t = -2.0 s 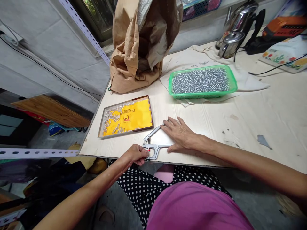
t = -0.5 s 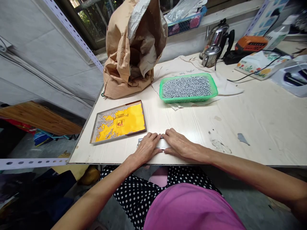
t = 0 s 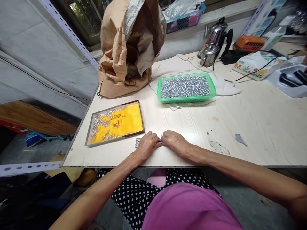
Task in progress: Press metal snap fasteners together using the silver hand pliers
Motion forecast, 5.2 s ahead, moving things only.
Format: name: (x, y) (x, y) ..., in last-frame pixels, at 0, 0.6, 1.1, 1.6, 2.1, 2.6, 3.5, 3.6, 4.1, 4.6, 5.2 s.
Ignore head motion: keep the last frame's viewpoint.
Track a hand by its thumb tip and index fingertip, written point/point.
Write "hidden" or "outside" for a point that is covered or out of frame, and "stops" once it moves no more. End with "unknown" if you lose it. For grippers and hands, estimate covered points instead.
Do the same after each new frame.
silver hand pliers: (160, 142) (143, 150) (146, 140) (143, 152) (143, 152) (147, 150) (148, 150) (147, 150) (147, 151) (151, 147) (161, 146)
left hand: (163, 143)/(158, 145) (173, 168)/(171, 153) (177, 178)/(171, 164) (102, 133)/(105, 136) (104, 132)/(106, 133) (136, 154)/(135, 157) (142, 159)/(137, 162) (143, 160)/(137, 163) (144, 160)/(138, 163) (152, 157)/(152, 148) (162, 152)/(161, 143)
right hand: (162, 142)/(164, 144) (162, 131)/(163, 130) (138, 158)/(141, 158) (156, 93)/(154, 93) (159, 134)/(156, 136) (155, 152)/(155, 153) (156, 153)/(154, 154) (155, 156)/(154, 151) (158, 154)/(151, 136) (158, 153)/(149, 137) (165, 152)/(165, 141)

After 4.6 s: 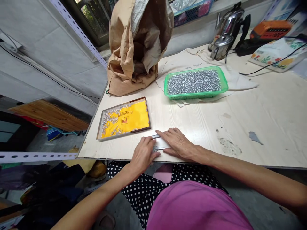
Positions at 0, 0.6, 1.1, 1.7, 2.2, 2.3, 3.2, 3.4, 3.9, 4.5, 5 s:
silver hand pliers: (157, 142) (167, 142) (167, 142) (150, 148) (151, 141) (154, 141) (157, 142) stops
left hand: (158, 152)/(158, 143) (168, 147)/(167, 139) (170, 145)/(164, 145) (182, 165)/(181, 153) (175, 161)/(178, 153) (170, 156)/(178, 152) (115, 128)/(118, 130) (114, 128)/(116, 132) (144, 140)/(144, 142) (149, 145)/(149, 147) (153, 149)/(147, 154)
right hand: (164, 149)/(155, 132) (171, 148)/(171, 137) (169, 144)/(172, 143) (166, 126)/(167, 125) (144, 151)/(146, 151) (145, 145)/(148, 146) (180, 71)/(184, 75) (177, 100)/(177, 98) (166, 144)/(166, 146) (168, 142)/(167, 144) (166, 145)/(167, 146)

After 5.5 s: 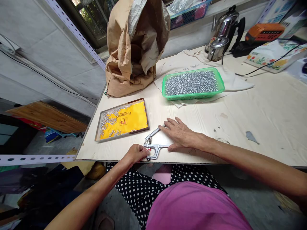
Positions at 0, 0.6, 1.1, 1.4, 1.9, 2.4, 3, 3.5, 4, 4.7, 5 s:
silver hand pliers: (155, 144) (155, 144) (156, 146) (156, 146) (163, 142) (169, 142) (168, 143) (151, 144) (152, 141) (154, 148) (154, 148)
left hand: (152, 152)/(147, 157) (151, 152)/(147, 158) (151, 154)/(147, 158) (151, 154)/(147, 158) (164, 152)/(164, 142) (172, 148)/(171, 138) (171, 144)/(167, 143) (178, 161)/(177, 152) (182, 168)/(177, 154) (115, 133)/(118, 135) (115, 132)/(116, 136)
right hand: (169, 150)/(160, 127) (168, 147)/(162, 131) (169, 151)/(164, 131) (169, 149)/(165, 135) (169, 148)/(161, 135) (171, 148)/(171, 141) (169, 145)/(172, 144) (172, 125)/(172, 126) (144, 153)/(147, 153) (182, 80)/(179, 74) (164, 139)/(161, 139)

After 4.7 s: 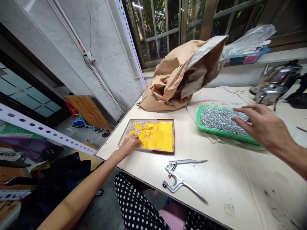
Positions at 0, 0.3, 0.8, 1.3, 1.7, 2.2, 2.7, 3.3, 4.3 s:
silver hand pliers: (181, 179) (181, 179) (179, 174) (182, 174) (180, 175) (180, 176) (182, 171) (197, 169) (180, 163)
left hand: (140, 142)/(141, 146) (140, 142)/(140, 146) (167, 170)/(165, 168) (176, 179)/(170, 179) (176, 184)/(169, 184) (176, 185)/(169, 184) (173, 175)/(168, 180) (197, 178)/(199, 162) (204, 186)/(207, 173)
right hand: (234, 117)/(230, 110) (197, 174)/(191, 172) (191, 185)/(192, 188) (196, 185)/(194, 189) (194, 185)/(193, 188) (196, 192)/(191, 158) (197, 179)/(191, 159) (202, 179)/(200, 165) (205, 158)/(204, 157)

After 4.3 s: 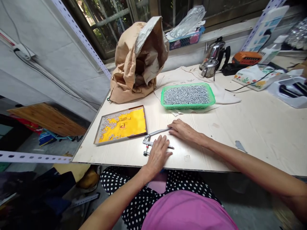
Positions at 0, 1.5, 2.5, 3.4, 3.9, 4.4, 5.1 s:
silver hand pliers: (152, 141) (152, 145) (153, 145) (153, 145) (155, 144) (165, 141) (152, 142)
left hand: (170, 152)/(171, 142) (114, 128)/(115, 129) (145, 150)/(146, 153) (149, 152)/(146, 157) (151, 150)/(149, 147) (166, 147)/(166, 137) (170, 151)/(169, 140)
right hand: (169, 131)/(169, 130) (174, 99)/(174, 96) (166, 146)/(163, 150) (168, 152)/(159, 130) (167, 146)/(166, 139) (170, 147)/(171, 139) (169, 140)/(168, 134)

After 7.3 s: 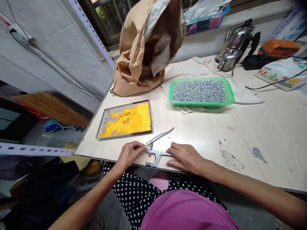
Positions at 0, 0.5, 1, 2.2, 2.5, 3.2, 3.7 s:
silver hand pliers: (158, 151) (157, 143) (158, 143) (158, 144) (166, 144) (170, 140) (156, 139)
left hand: (147, 148)/(146, 149) (150, 149)/(149, 152) (153, 150)/(147, 155) (151, 150)/(147, 154) (167, 149)/(168, 135) (174, 142)/(169, 142) (172, 148)/(173, 137)
right hand: (168, 161)/(170, 156) (171, 147)/(171, 152) (171, 145)/(171, 149) (169, 149)/(165, 135) (171, 151)/(163, 130) (171, 142)/(174, 141) (172, 142)/(173, 132)

